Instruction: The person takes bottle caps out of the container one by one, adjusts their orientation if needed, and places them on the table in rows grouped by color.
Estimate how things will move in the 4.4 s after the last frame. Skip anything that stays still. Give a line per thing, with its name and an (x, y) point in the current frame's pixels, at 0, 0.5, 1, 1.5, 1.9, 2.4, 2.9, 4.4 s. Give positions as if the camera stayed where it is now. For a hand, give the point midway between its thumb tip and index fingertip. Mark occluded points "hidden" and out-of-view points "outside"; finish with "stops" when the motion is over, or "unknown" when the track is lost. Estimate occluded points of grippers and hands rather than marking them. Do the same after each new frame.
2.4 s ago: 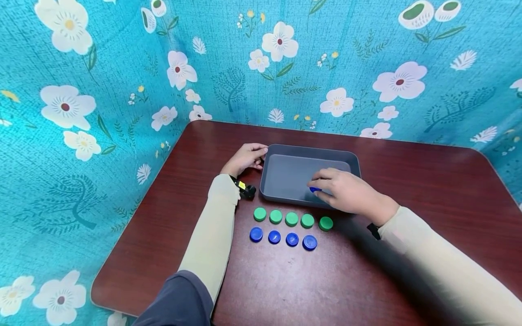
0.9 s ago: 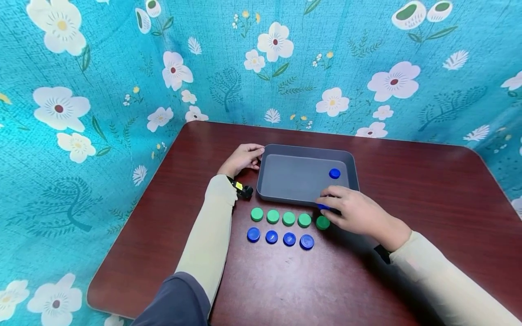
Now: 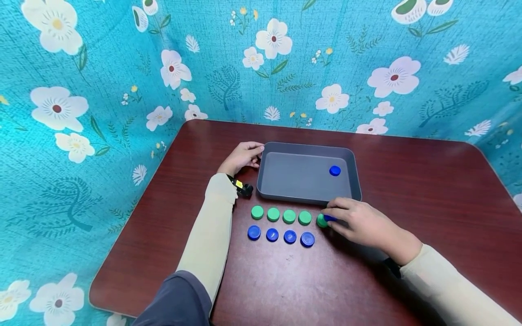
blue bottle cap: (329, 218) (330, 227) (329, 230) (328, 233) (327, 234) (325, 238) stops
right hand: (330, 222) (330, 229) (331, 232) (330, 234) (328, 236) (328, 239) (327, 242) (326, 244)

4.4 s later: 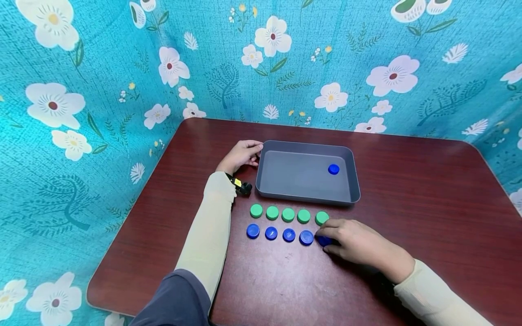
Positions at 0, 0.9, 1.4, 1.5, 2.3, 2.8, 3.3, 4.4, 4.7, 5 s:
right hand: (325, 243) (326, 243) (334, 237) (337, 234) (345, 205) (344, 195) (339, 179) (334, 165) (334, 167) (333, 170)

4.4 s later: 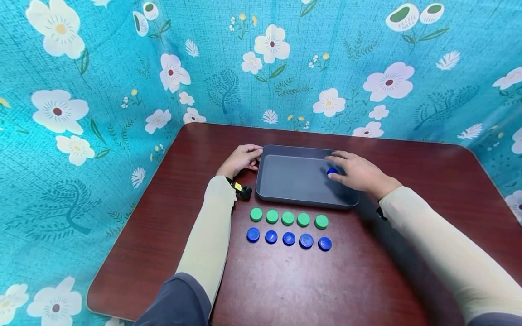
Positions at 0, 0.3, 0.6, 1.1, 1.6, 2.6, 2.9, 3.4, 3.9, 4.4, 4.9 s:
blue bottle cap: (332, 172) (333, 172) (333, 173) (334, 175) (334, 175) (336, 175) (337, 175) (340, 176) (342, 176) (345, 180) (347, 184)
right hand: (332, 169) (332, 170) (331, 173) (332, 176) (334, 177) (336, 178) (337, 178) (339, 179) (341, 178) (345, 181) (349, 186)

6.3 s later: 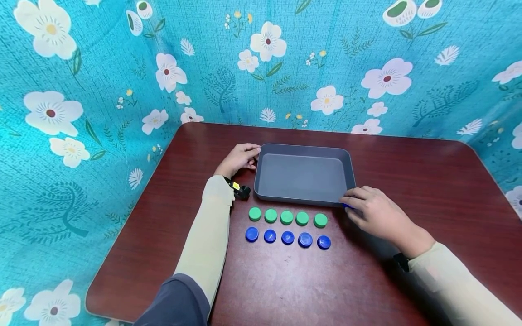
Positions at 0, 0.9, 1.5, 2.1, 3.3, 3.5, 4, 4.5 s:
blue bottle cap: (348, 206) (346, 223) (343, 230) (341, 236) (342, 242) stops
right hand: (349, 206) (349, 222) (344, 227) (344, 235) (342, 242) (342, 243) (342, 245) (347, 240)

